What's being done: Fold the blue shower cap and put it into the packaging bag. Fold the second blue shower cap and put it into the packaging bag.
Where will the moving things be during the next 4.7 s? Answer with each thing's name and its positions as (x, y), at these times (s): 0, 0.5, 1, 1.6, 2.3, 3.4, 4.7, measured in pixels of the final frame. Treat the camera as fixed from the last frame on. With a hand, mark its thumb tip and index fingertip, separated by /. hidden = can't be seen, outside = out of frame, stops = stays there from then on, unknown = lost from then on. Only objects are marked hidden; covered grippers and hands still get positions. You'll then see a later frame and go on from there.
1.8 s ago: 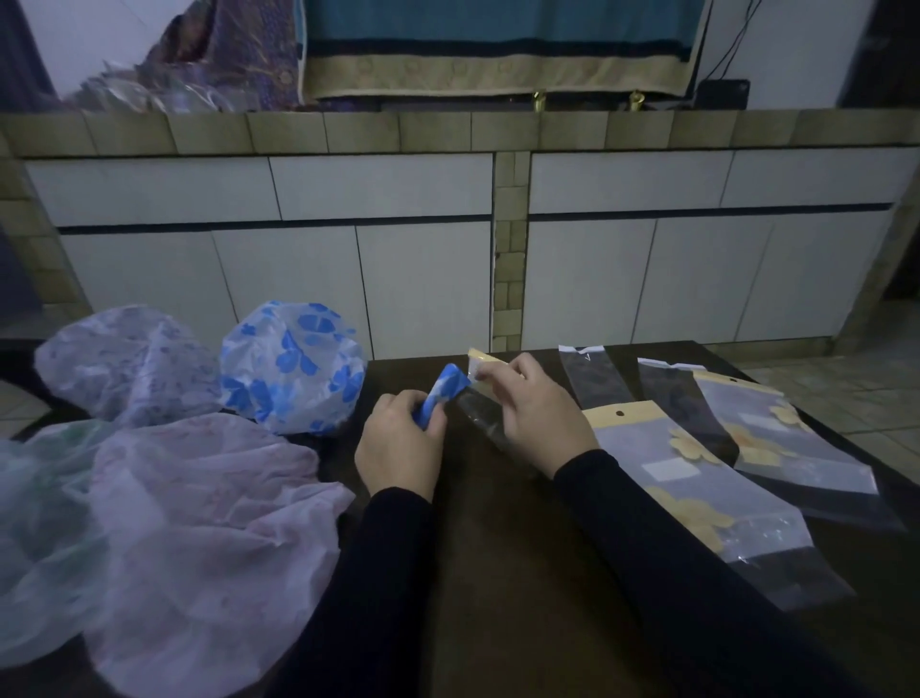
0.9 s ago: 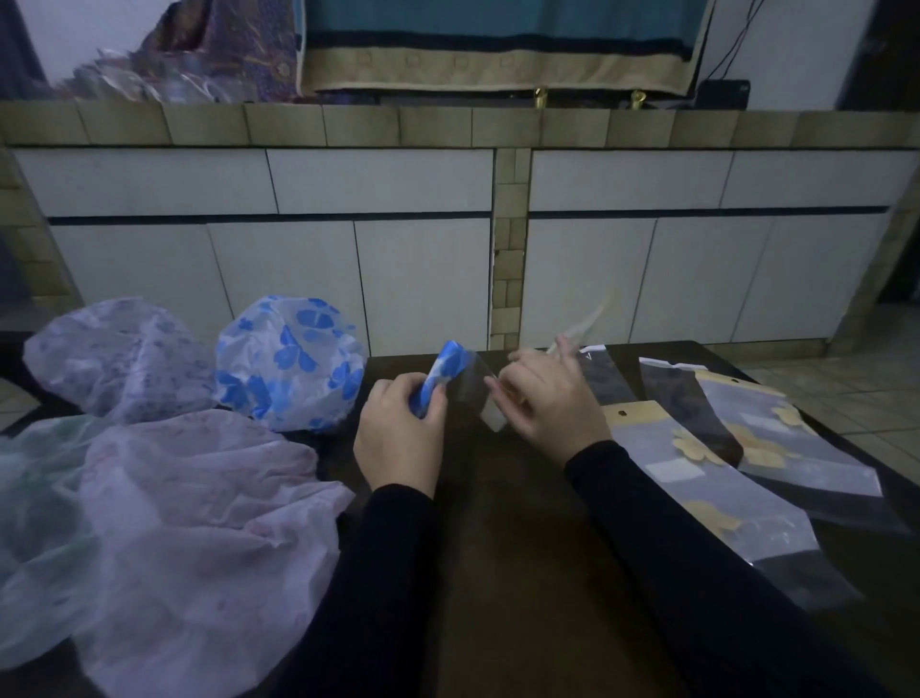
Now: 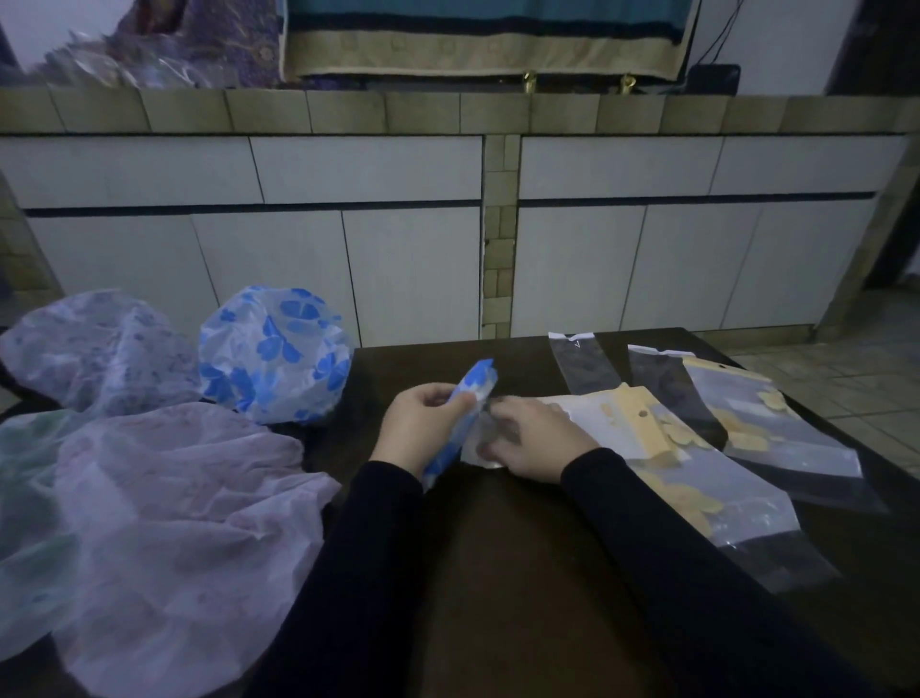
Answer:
rolled blue floral shower cap: (460, 417) (439, 441) (441, 444) (454, 447) (460, 449) hidden hidden
clear packaging bag with yellow header: (582, 420) (590, 434) (593, 424) (565, 406) (564, 412) (492, 404) (462, 342)
left hand: (474, 394)/(473, 388) (450, 411)/(443, 401) (459, 418)/(456, 403) (473, 431)/(474, 416) (450, 463)/(459, 429) (400, 423)/(382, 408) (355, 376)/(309, 341)
right hand: (479, 444)/(476, 407) (490, 425)/(495, 405) (506, 400)/(506, 390) (490, 418)/(477, 396) (493, 428)/(475, 401) (474, 402)/(476, 374) (349, 388)/(326, 342)

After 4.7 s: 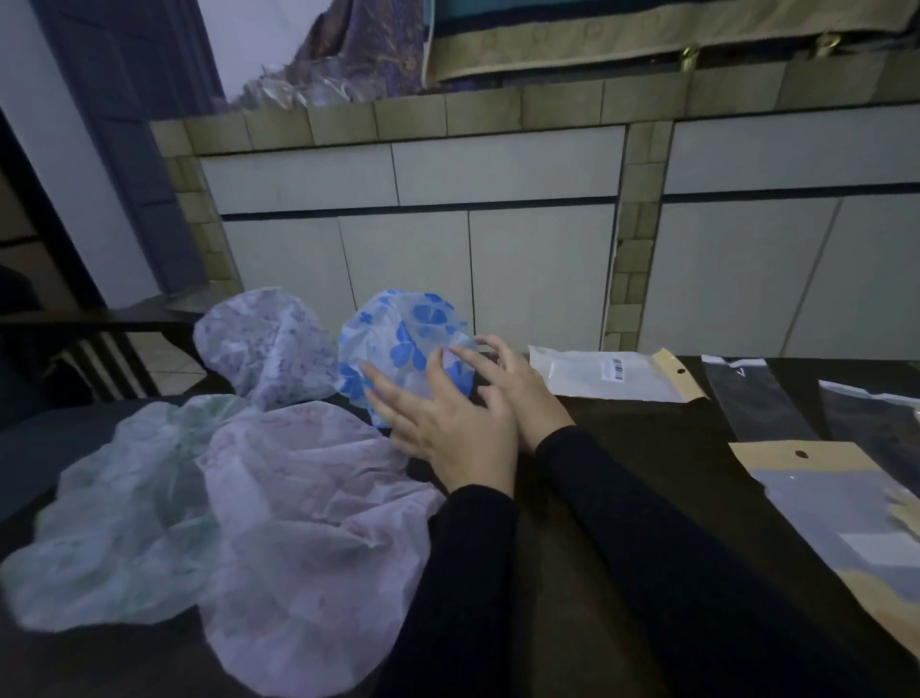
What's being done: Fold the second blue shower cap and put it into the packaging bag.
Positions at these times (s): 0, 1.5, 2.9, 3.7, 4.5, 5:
blue floral shower cap: (405, 350) (609, 480) (639, 461) (667, 524) (664, 533) (667, 557)
left hand: (482, 390)/(439, 349) (527, 361)/(525, 396) (575, 378)/(569, 375) (602, 376)/(581, 395) (601, 411)/(546, 417) (524, 389)/(501, 462)
right hand: (472, 400)/(453, 350) (658, 406)/(628, 358) (679, 339)/(680, 343) (682, 367)/(670, 312) (697, 396)/(661, 340) (700, 348)/(703, 369)

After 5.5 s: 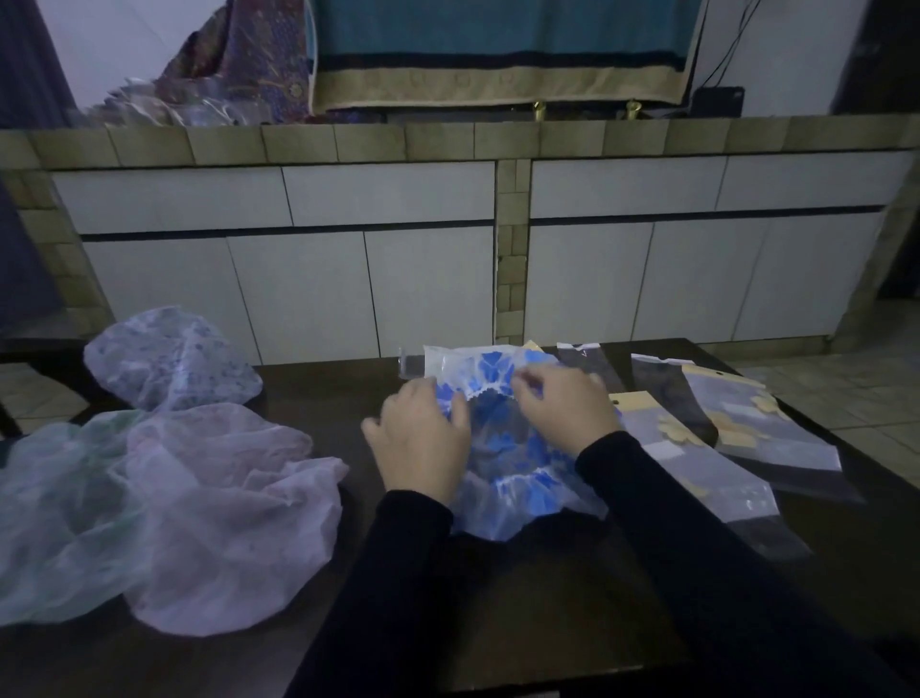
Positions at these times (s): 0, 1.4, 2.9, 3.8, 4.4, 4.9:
blue floral shower cap: (506, 449) (473, 481) (512, 444) (496, 456) (490, 450) (479, 442)
left hand: (454, 386)/(433, 377) (492, 438)/(473, 399) (447, 438)/(448, 451) (433, 437)/(425, 441) (478, 421)/(476, 403) (470, 440)/(436, 424)
right hand: (520, 374)/(513, 375) (496, 443)/(490, 414) (569, 398)/(588, 425) (511, 399)/(514, 415) (499, 405)/(502, 408) (488, 439)/(491, 434)

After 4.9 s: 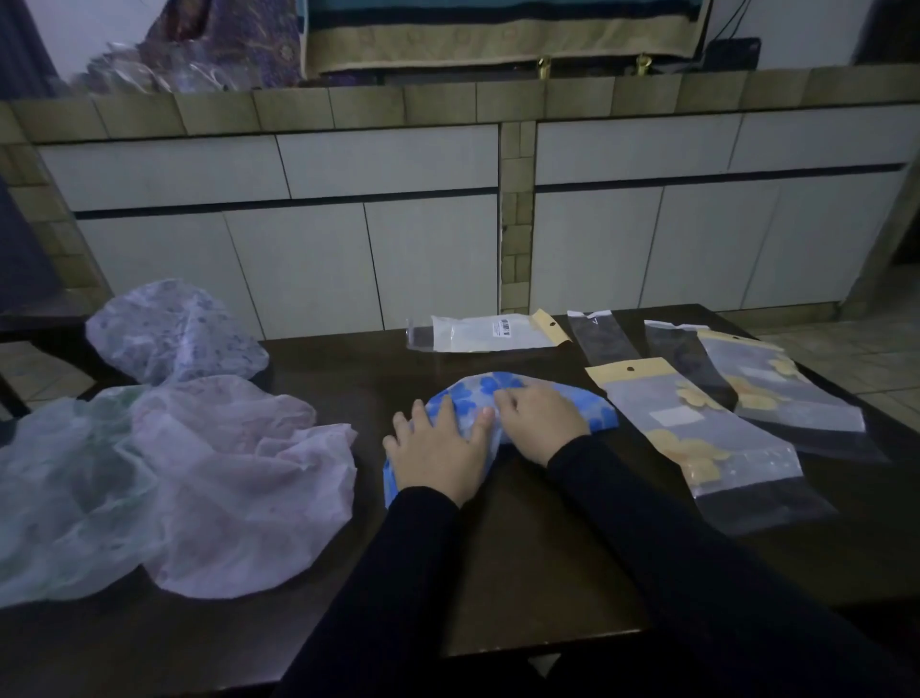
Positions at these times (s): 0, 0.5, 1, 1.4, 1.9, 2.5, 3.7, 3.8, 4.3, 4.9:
blue floral shower cap: (492, 410) (482, 428) (487, 427) (484, 441) (493, 449) (500, 448) (503, 438) stops
left hand: (484, 408)/(448, 393) (500, 443)/(416, 416) (512, 426)/(495, 380) (511, 458)/(456, 407) (533, 488)/(483, 421) (500, 450)/(493, 425) (504, 481)/(499, 495) (501, 480)/(496, 499) (510, 491)/(517, 485) (498, 472)/(499, 482)
right hand: (501, 407)/(503, 403) (497, 419)/(486, 384) (503, 420)/(477, 394) (492, 423)/(478, 385) (491, 417)/(496, 386) (538, 469)/(525, 468) (551, 455)/(585, 495) (546, 453)/(589, 487) (540, 478)/(548, 473) (545, 453)/(553, 461)

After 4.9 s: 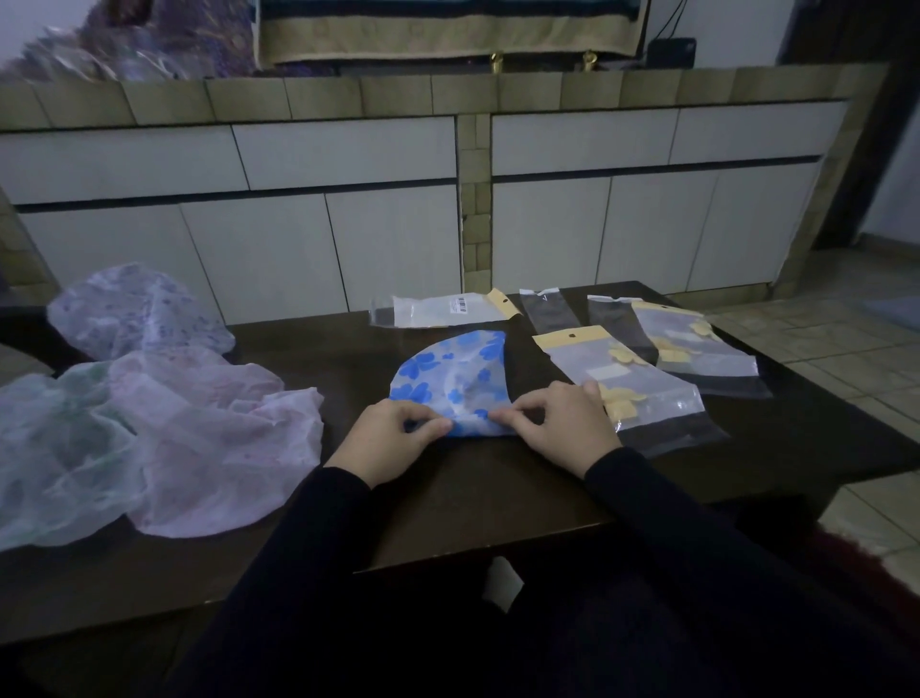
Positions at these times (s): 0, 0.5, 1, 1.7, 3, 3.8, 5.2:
left hand: (451, 420)/(452, 428) (449, 414)/(443, 412) (448, 428)/(445, 416) (437, 404)/(426, 410) (453, 424)/(448, 412) (446, 399)/(441, 395) (449, 377)/(436, 379)
right hand: (491, 401)/(500, 410) (489, 396)/(507, 395) (477, 431)/(492, 417) (491, 400)/(497, 405) (482, 417)/(479, 400) (481, 392)/(481, 376) (480, 373)/(492, 386)

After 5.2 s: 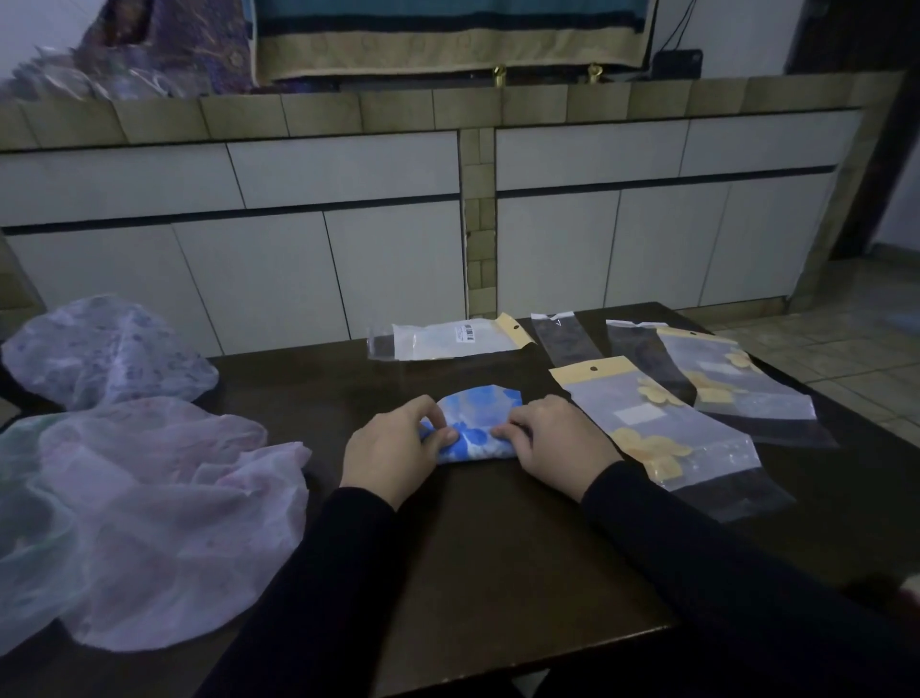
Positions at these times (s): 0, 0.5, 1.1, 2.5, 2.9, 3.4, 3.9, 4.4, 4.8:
blue floral shower cap: (476, 425) (478, 420) (482, 415) (490, 409) (489, 412) (491, 413) (488, 405) (492, 409) (494, 409)
left hand: (457, 425)/(442, 427) (475, 449)/(464, 429) (466, 418)/(464, 415) (485, 403)/(475, 395) (475, 392)/(469, 395) (480, 400)/(485, 387) (479, 402)/(476, 383) (486, 406)/(483, 386) (489, 405)/(485, 385)
right hand: (493, 420)/(507, 433) (483, 441)/(494, 430) (498, 421)/(495, 409) (495, 414)/(503, 397) (499, 403)/(511, 402) (496, 397)/(500, 387) (502, 409)/(498, 387) (510, 413)/(515, 371) (606, 427)/(623, 431)

